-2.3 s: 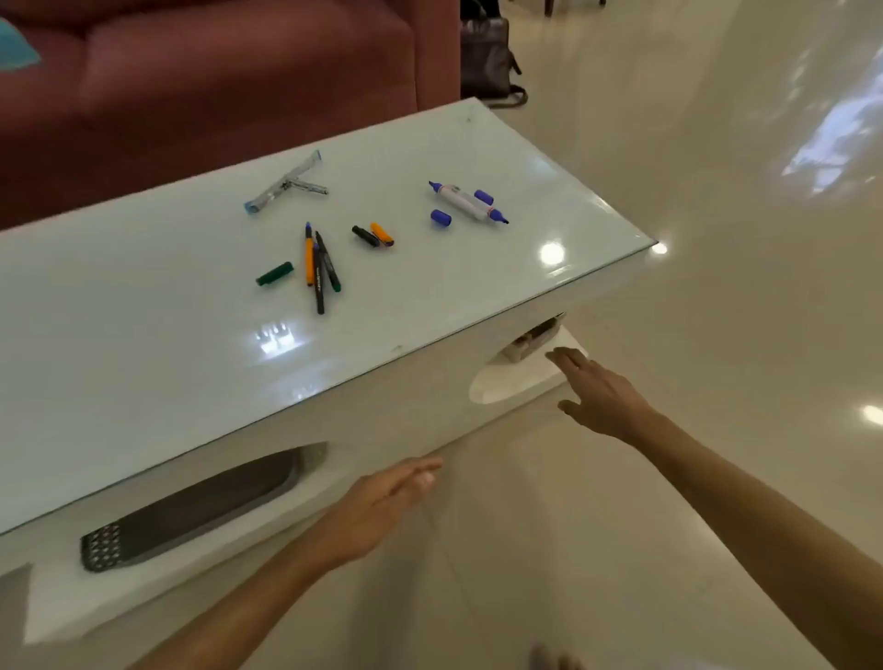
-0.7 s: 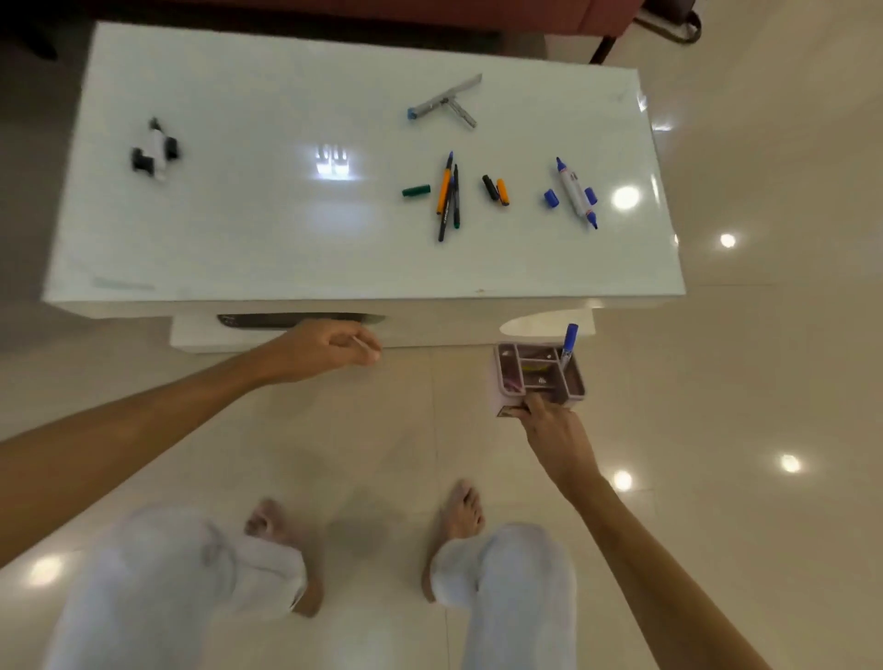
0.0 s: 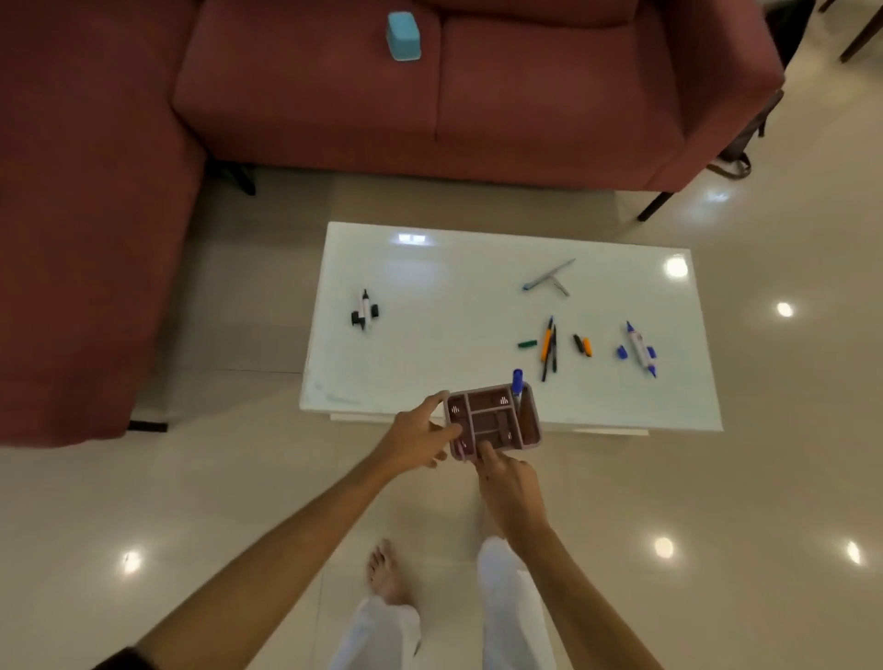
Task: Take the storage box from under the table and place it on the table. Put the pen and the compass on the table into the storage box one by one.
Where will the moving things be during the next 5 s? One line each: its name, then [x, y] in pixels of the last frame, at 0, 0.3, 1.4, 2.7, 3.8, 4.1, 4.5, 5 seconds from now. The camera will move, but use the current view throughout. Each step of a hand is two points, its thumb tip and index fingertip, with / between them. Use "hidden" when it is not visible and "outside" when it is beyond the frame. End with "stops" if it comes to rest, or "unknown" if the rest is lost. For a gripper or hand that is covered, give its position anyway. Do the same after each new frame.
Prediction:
pink compartment storage box: [493, 420] [463, 347] [419, 307] stops
white marker with black label: [362, 312] [362, 312] [362, 312] [345, 311] [413, 319] [412, 331] [414, 332] [409, 339]
black marker cap: [355, 318] [355, 318] [355, 318] [339, 324] [372, 324] [383, 324] [384, 320] [392, 328]
left hand: [460, 425]/[450, 393] [429, 360]/[427, 340] [367, 322]/[368, 318] [348, 319]/[347, 325] [372, 300]/[374, 306] [382, 306]/[385, 315] [381, 302]/[385, 311] [386, 316]/[388, 322]
right hand: [479, 471]/[475, 458] [481, 381]/[478, 361] [458, 305]/[463, 298] [394, 300]/[390, 289] [425, 319]/[425, 319] [421, 332]/[423, 333] [422, 339]/[423, 336] [417, 345]/[418, 344]

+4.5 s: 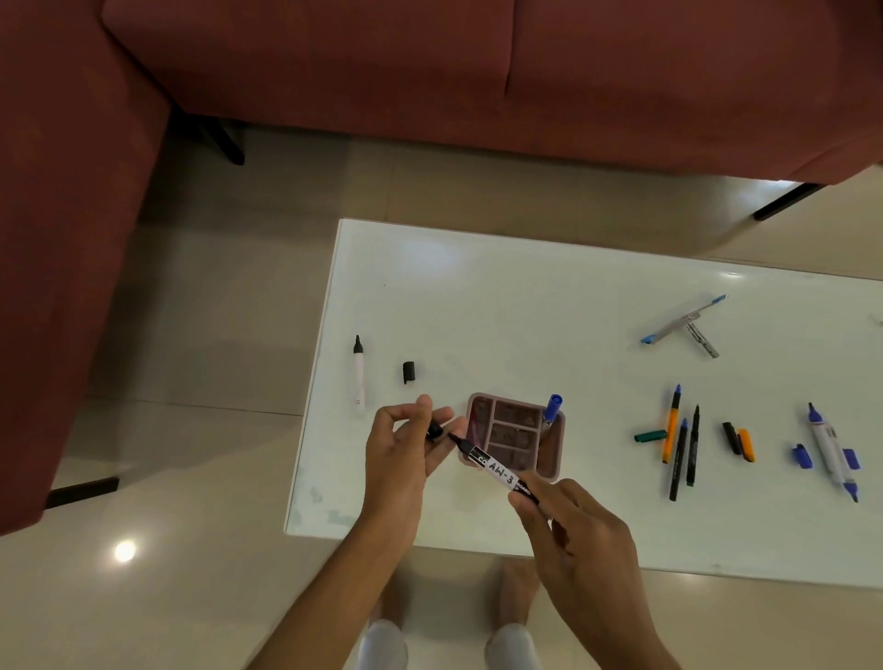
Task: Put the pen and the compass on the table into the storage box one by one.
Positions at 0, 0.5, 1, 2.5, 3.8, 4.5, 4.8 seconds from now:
white marker with black label: [494, 467] [480, 469] [553, 390] [498, 404] stops
white marker with black tip: [359, 373] [359, 373] [359, 373] [553, 446] [569, 467] [525, 478] [526, 470]
black marker cap: [433, 431] [449, 448] [553, 359] [497, 398] stops
black marker cap: [408, 372] [408, 372] [408, 372] [408, 372] [462, 430] [482, 440] [493, 425]
left hand: [431, 399]/[434, 408] [439, 426]/[439, 430] [380, 388]/[365, 394] [426, 383]/[400, 366] [484, 444]/[469, 425] [475, 431]/[486, 429] [486, 427]/[496, 412]
right hand: [516, 501]/[513, 478] [497, 491]/[498, 483] [541, 426]/[544, 427] [539, 416]/[517, 427] [571, 456]/[554, 447] [522, 469]/[516, 446] [527, 460]/[520, 439]

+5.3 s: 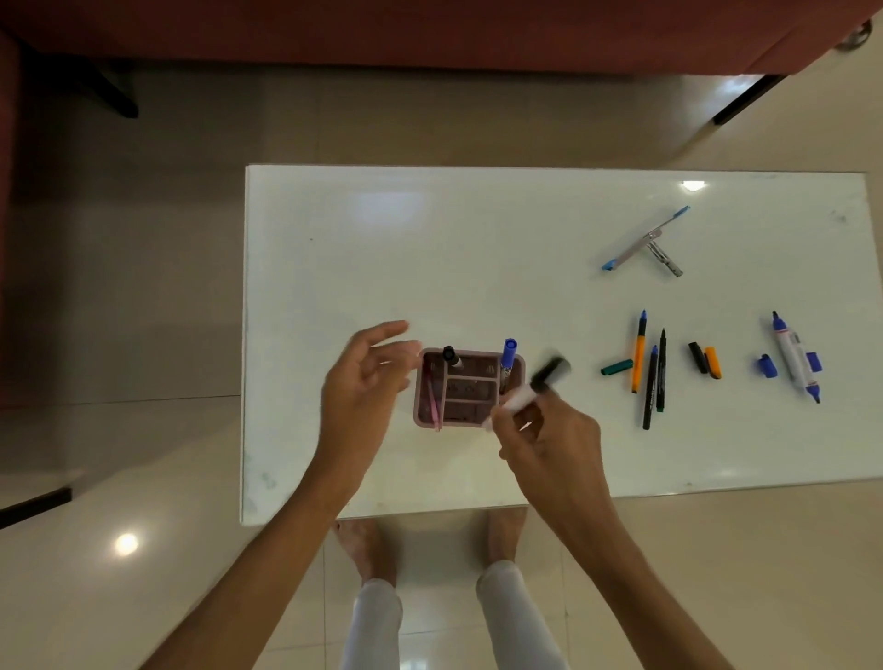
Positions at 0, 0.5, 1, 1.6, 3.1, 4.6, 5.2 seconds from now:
pink compartment storage box: [469, 388] [469, 388] [489, 389] [559, 358] [548, 357] stops
white marker with black tip: [524, 394] [484, 353] stops
black marker cap: [549, 373] [483, 354] stops
orange pen: [639, 352] [639, 352] [639, 352] [639, 352] [639, 343] [581, 391] [618, 348]
orange pen cap: [713, 362] [713, 362] [713, 362] [713, 362] [735, 380] [663, 395] [679, 344]
left hand: [400, 350]/[399, 332] [364, 364]/[357, 356] [438, 405]/[425, 385] [503, 383]/[495, 367] [669, 351]/[649, 343] [612, 375]/[601, 392] [440, 329]/[449, 334]
right hand: [501, 403]/[507, 402] [502, 364]/[504, 338] [579, 481]/[571, 477] [690, 426]/[684, 420] [729, 391]/[742, 394] [677, 391]/[655, 379] [648, 341]/[661, 338]

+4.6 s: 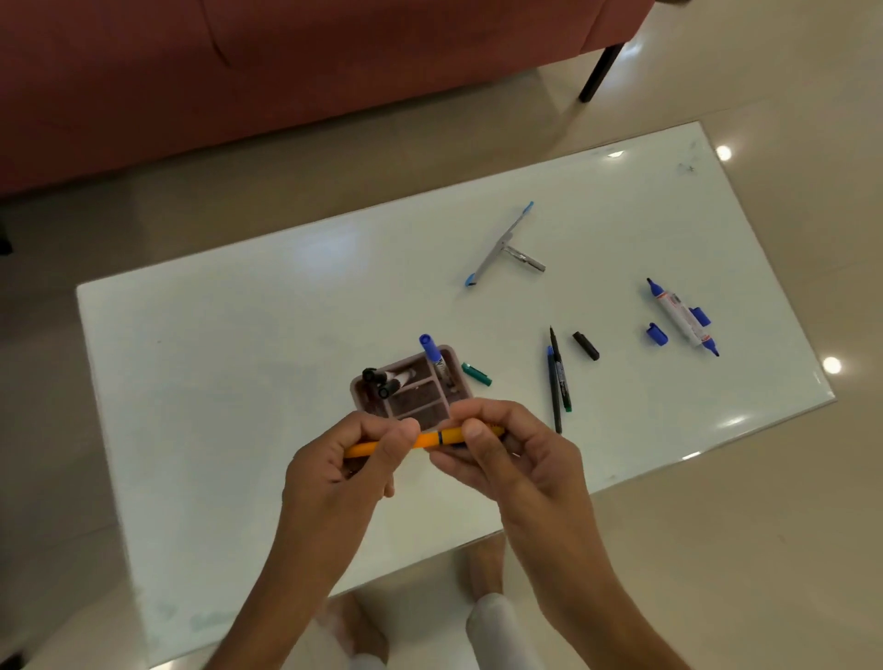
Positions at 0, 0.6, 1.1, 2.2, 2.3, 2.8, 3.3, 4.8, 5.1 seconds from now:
orange pen: [411, 442] [430, 388] [331, 392] [295, 362] [312, 367] [310, 386] [314, 391] [361, 358] [361, 358]
orange pen cap: [466, 434] [466, 377] hidden [296, 342] [316, 348] [280, 375] [289, 380] [353, 349] [353, 349]
left hand: [404, 430]/[409, 446] [249, 419]/[271, 418] [237, 468]/[255, 468] [292, 390]/[279, 388] [304, 395]/[293, 399] [328, 404]/[323, 391] [327, 404]/[320, 393] [412, 393]/[392, 380] [501, 410]/[493, 409]
right hand: [474, 428]/[454, 419] [438, 381]/[449, 374] [353, 372]/[357, 347] [463, 428]/[459, 418] [461, 426]/[458, 416] [409, 453]/[408, 428] [382, 433]/[389, 425] [576, 452]/[567, 452] [603, 433]/[596, 434]

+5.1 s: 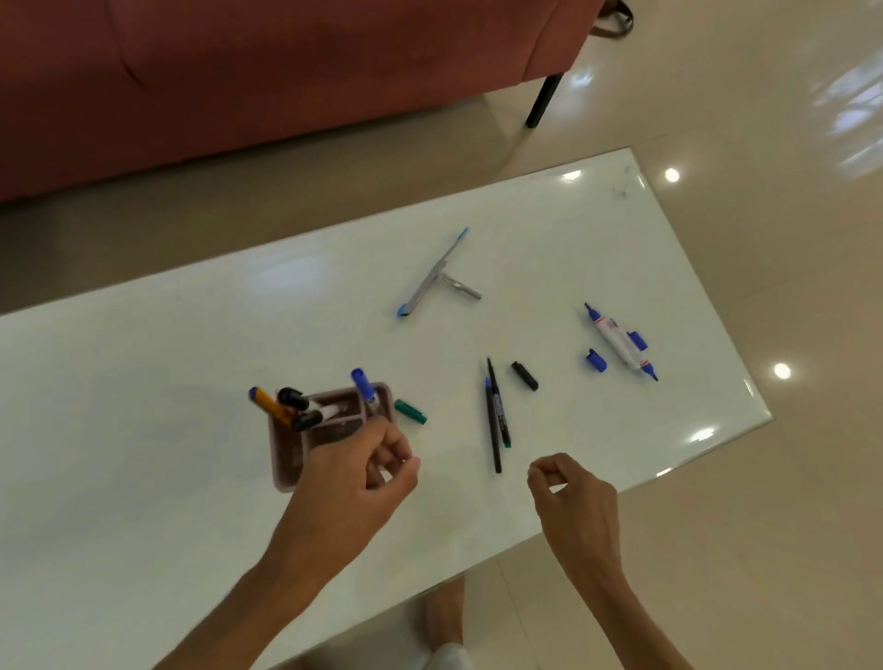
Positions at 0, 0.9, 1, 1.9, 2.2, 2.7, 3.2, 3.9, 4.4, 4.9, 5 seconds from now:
black pen with green end: [499, 403] [499, 403] [499, 403] [532, 431] [486, 478] [370, 524] [248, 457] [260, 439] [268, 428] stops
green pen cap: [410, 412] [401, 403] [408, 399] [421, 425] [391, 462] [299, 519] [184, 455] [231, 434] [260, 421] stops
black pen with blue tip: [493, 426] [493, 426] [493, 426] [493, 426] [493, 426] [493, 426] [493, 426] [493, 426] [503, 436] [634, 464] [641, 467]
slim black pen cap: [524, 374] [524, 374] [524, 374] [524, 374] [524, 374] [524, 374] [524, 374] [524, 374] [524, 374] [524, 374] [522, 392]
left hand: [415, 461]/[404, 462] [395, 478]/[424, 436] [386, 483]/[423, 446] [458, 417]/[454, 414] [436, 459]/[429, 456] [335, 496]/[314, 525] [211, 441]/[190, 460] [291, 430]/[285, 426] [449, 424]/[440, 431] [511, 380]/[538, 364] [501, 391]/[526, 382]
right hand: [537, 473]/[529, 476] [536, 426]/[537, 423] [526, 428]/[530, 426] [593, 459]/[581, 455] [549, 495]/[537, 491] [417, 543]/[408, 538] [403, 505]/[404, 483] [493, 484]/[483, 478] [518, 457]/[522, 460] [658, 504]/[656, 490] [668, 506]/[664, 493]

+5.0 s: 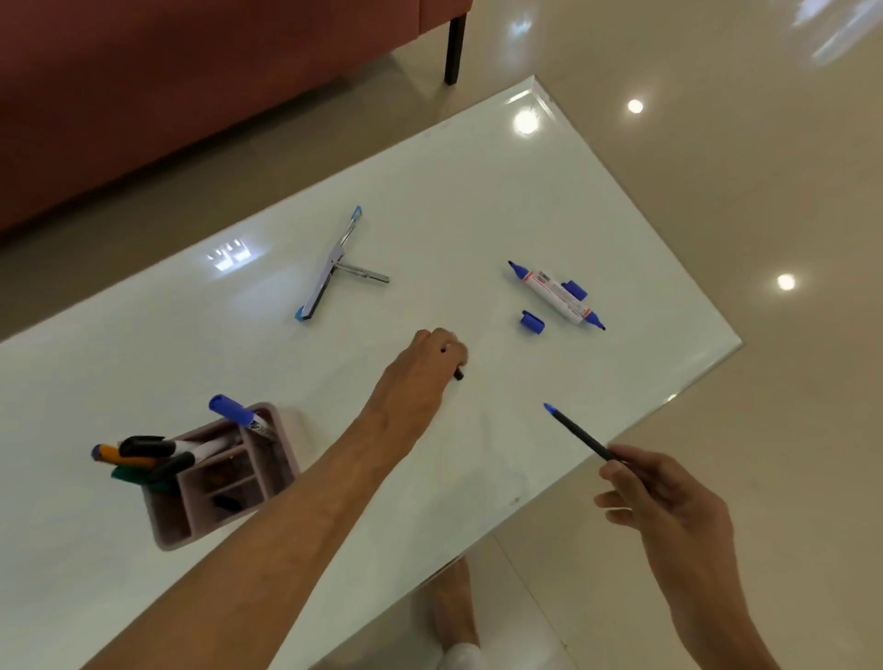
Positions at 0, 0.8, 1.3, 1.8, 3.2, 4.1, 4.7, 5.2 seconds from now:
black pen with blue tip: [582, 434] [380, 499] [266, 555] [189, 577] [158, 499] stops
slim black pen cap: [457, 373] [289, 488] [153, 552] [156, 489] [129, 485] stops
metal stapler-like compass with blue ends: [333, 264] [333, 264] [333, 264] [333, 264] [327, 268] [333, 380] [174, 618] [262, 555]
left hand: [431, 377]/[457, 362] [271, 489]/[273, 463] [114, 557]/[128, 534] [81, 541]/[86, 512] [19, 445]/[15, 454] [18, 542]/[68, 536] [57, 661]/[132, 632] [11, 599]/[87, 593]
right hand: [616, 473]/[609, 459] [413, 521]/[398, 513] [275, 594]/[260, 582] [142, 660]/[151, 652] [341, 318]/[295, 280] [300, 450]/[304, 415] outside/[108, 600] [162, 629]/[213, 549]

